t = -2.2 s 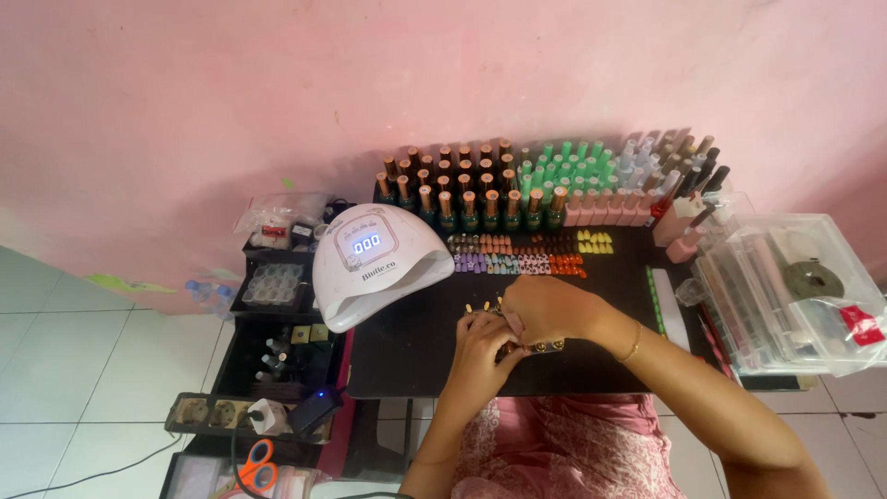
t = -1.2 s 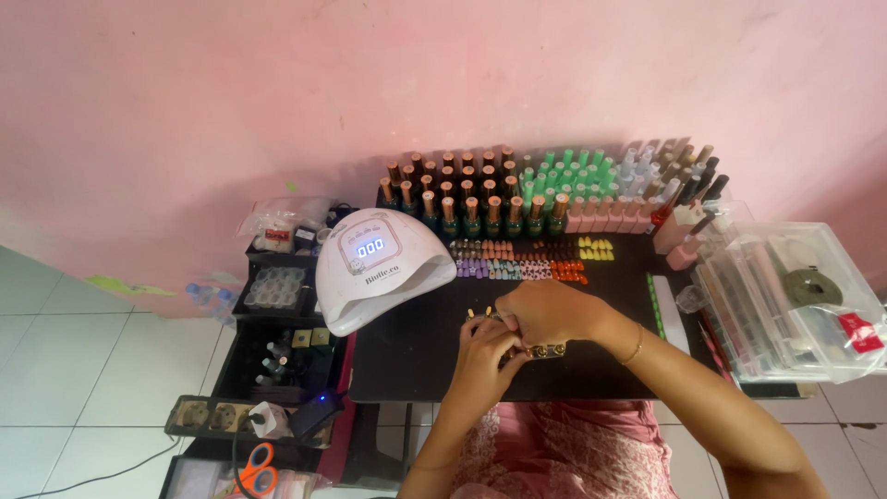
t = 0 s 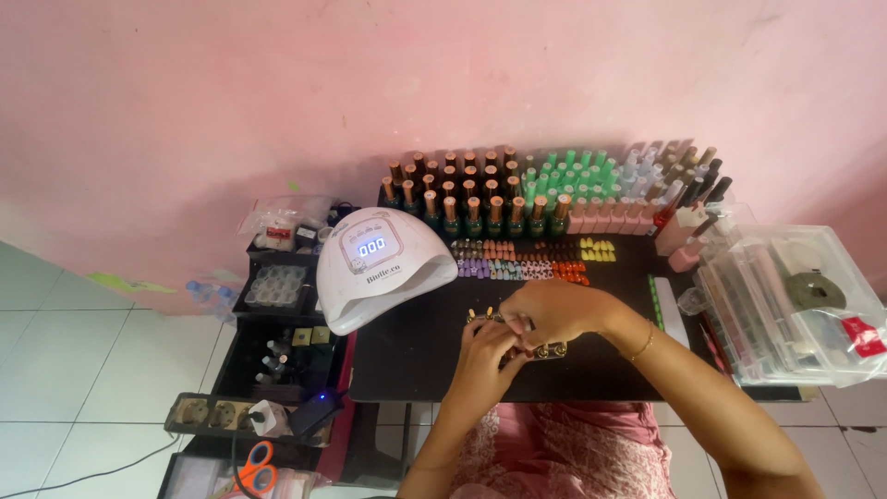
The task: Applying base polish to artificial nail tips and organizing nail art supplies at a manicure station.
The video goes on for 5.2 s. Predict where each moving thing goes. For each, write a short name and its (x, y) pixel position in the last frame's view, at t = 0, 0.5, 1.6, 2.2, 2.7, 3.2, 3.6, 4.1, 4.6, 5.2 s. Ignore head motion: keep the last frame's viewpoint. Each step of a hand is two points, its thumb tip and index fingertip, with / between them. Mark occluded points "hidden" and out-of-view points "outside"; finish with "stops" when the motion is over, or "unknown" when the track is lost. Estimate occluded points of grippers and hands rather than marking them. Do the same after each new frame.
brown artificial nail tip: hidden hidden hidden hidden hidden hidden (548, 260) (547, 347) stops
left hand: (531, 355)/(527, 354) (532, 354)/(525, 357) (533, 354)/(523, 358) (533, 353)/(523, 357) (532, 353)/(522, 357) (532, 354)/(524, 357) (537, 361)/(524, 359) (546, 366)/(538, 350) stops
right hand: (527, 340)/(528, 334) (528, 337)/(530, 333) (567, 237)/(548, 243) (557, 236)/(551, 247) (551, 238)/(537, 243) (551, 236)/(545, 243) (546, 253)/(554, 264) (552, 353)/(554, 353) (545, 353)/(550, 343) (545, 351)/(550, 344)

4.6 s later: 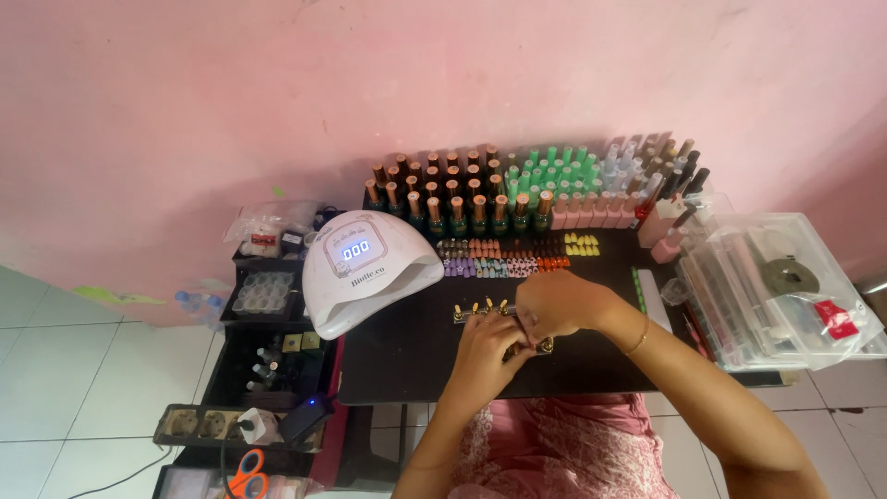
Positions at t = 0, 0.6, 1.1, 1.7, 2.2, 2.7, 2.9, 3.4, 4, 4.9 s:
left hand: (534, 356)/(525, 352) (535, 355)/(526, 350) (532, 354)/(523, 353) (530, 353)/(524, 351) (533, 348)/(523, 353) (532, 346)/(523, 347) (535, 350)/(523, 346) (534, 352)/(522, 347) (532, 353)/(511, 335) (530, 351)/(509, 334)
right hand: (533, 347)/(537, 337) (533, 345)/(538, 338) (534, 351)/(536, 336) (529, 317)/(530, 311) (513, 245)/(513, 252) (505, 305)/(508, 300) (507, 299)/(507, 303) (496, 299)/(500, 298) (494, 292)/(507, 283) (501, 302)/(500, 296)

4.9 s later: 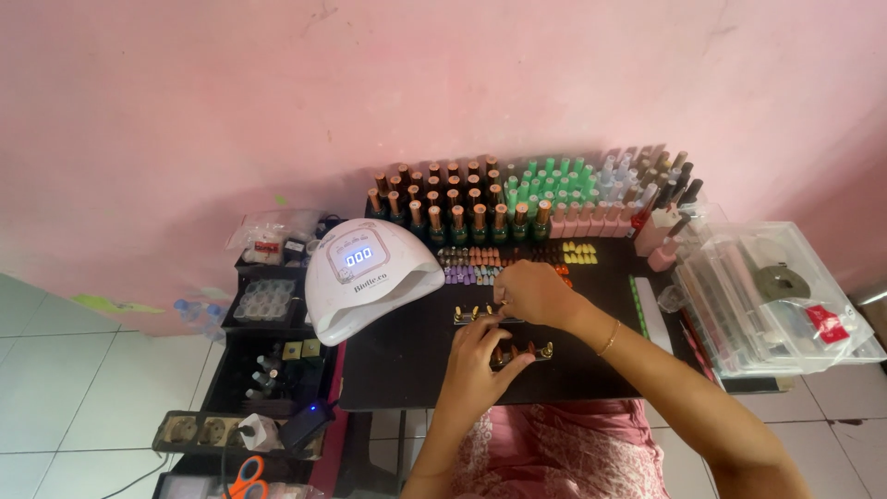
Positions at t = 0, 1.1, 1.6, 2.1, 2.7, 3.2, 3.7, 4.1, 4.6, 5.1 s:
brown artificial nail tip: hidden hidden hidden (534, 276) (549, 339) stops
left hand: (532, 358)/(511, 341) (532, 363)/(514, 350) (532, 363)/(516, 347) (533, 362)/(519, 339) (551, 360)/(539, 347) (550, 356)/(540, 351) (550, 355)/(540, 350) (548, 354)/(539, 352) (550, 356)/(537, 352) (541, 358)/(528, 337)
right hand: (503, 310)/(501, 305) (523, 244)/(533, 252) (511, 253)/(534, 256) (536, 268)/(545, 281) (555, 334)/(558, 344) (552, 330)/(559, 339) (551, 332)/(557, 339) (552, 337)/(555, 341) (548, 342)/(547, 336) (544, 308)/(547, 310)

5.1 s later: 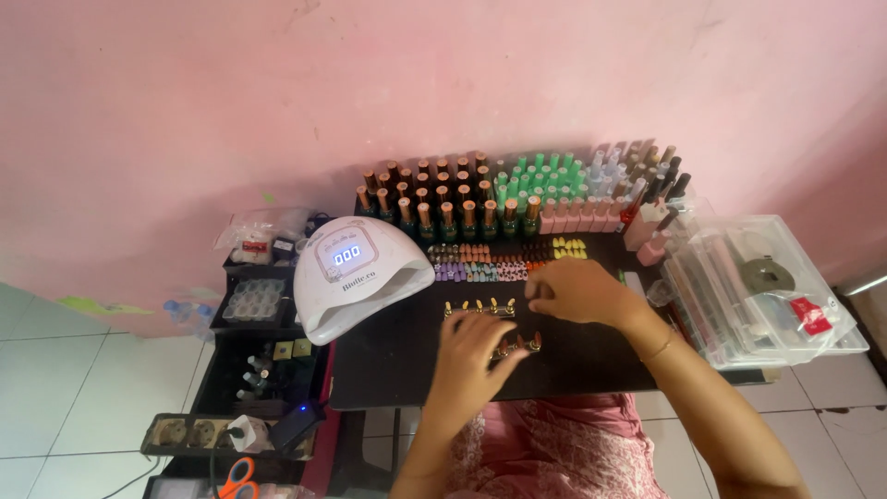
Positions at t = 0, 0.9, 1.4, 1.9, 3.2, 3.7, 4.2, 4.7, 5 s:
black and gold nail tip stand: (507, 351) (469, 348) (455, 322) stops
black and gold nail tip stand: (480, 312) (506, 310) (523, 342) stops
brown artificial nail tip: hidden (468, 340) (454, 314) stops
brown artificial nail tip: hidden (483, 336) (468, 308) stops
brown artificial nail tip: (536, 338) (499, 331) (482, 300) stops
brown artificial nail tip: hidden hidden hidden hidden (493, 255) (500, 322) (491, 337) stops
left hand: (528, 353)/(515, 331) (447, 362)/(438, 354) (434, 337)/(424, 326) (480, 346)/(476, 342) (483, 349)/(477, 349) (489, 350)/(483, 341) (493, 347)/(489, 347) stops
right hand: (532, 303)/(534, 304) (531, 307)/(507, 296) (542, 329)/(524, 314) (499, 247)/(505, 254) (492, 252)/(498, 253) (497, 319)/(501, 327) (486, 334)/(496, 341) stops

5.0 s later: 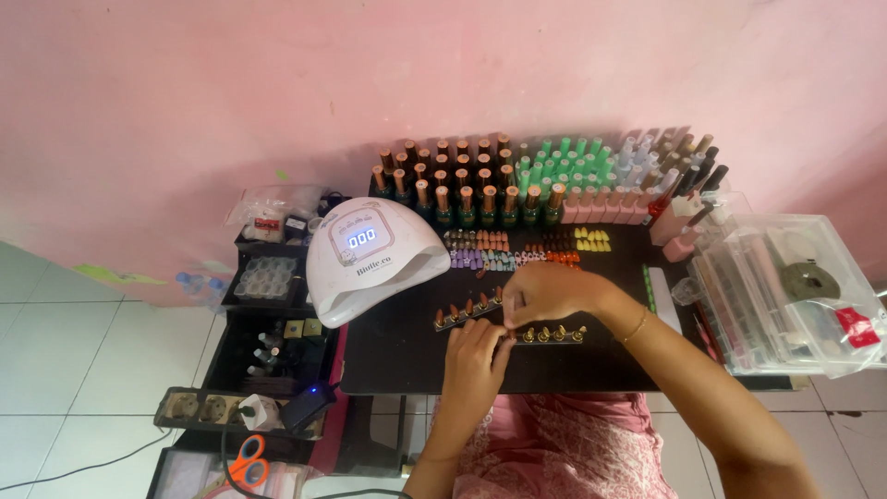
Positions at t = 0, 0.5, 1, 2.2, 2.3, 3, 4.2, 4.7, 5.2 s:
left hand: (513, 338)/(508, 342) (516, 344)/(518, 339) (513, 343)/(515, 332) (530, 339)/(529, 310) (530, 338)/(530, 310) (531, 338)/(529, 336) (526, 331)/(528, 345) (524, 332)/(528, 347) (529, 339)/(526, 347)
right hand: (506, 324)/(513, 329) (491, 264)/(491, 264) (493, 266)/(493, 274) (533, 328)/(551, 334) (530, 330)/(553, 332) (537, 328)/(546, 334) (530, 242)/(536, 245) (526, 241)/(539, 242) (537, 256)/(543, 265)

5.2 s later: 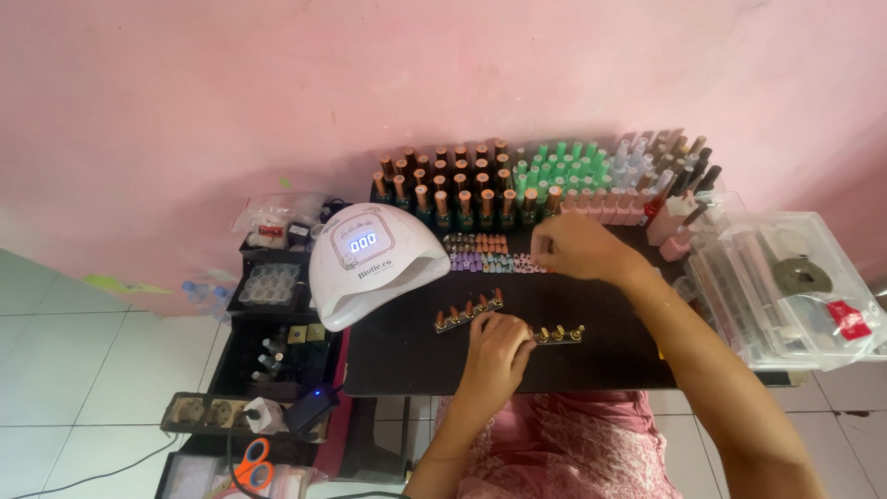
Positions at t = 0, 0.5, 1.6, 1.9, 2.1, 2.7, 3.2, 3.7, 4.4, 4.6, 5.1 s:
brown artificial nail tip: (535, 261) (554, 329) (550, 327) (549, 327) (549, 327) (547, 327) (545, 330) (545, 330) (545, 330) hidden hidden
left hand: (529, 339)/(526, 346) (549, 346)/(540, 317) (546, 343)/(540, 337) (548, 337)/(546, 336) (549, 333)/(541, 343) (542, 341)/(545, 323) (536, 346)/(536, 304) (531, 342)/(534, 307) (555, 348)/(550, 303) (564, 343)/(560, 298) (559, 340)/(558, 296)
right hand: (536, 256)/(541, 265) (556, 328)/(553, 331) (549, 328)/(548, 325) (559, 303)/(553, 298) (554, 325)/(543, 316) (558, 320)/(551, 316) (563, 316)/(553, 310) (556, 316)/(549, 309) (558, 315)/(556, 315) (566, 325)/(563, 329) (562, 328)/(560, 331)

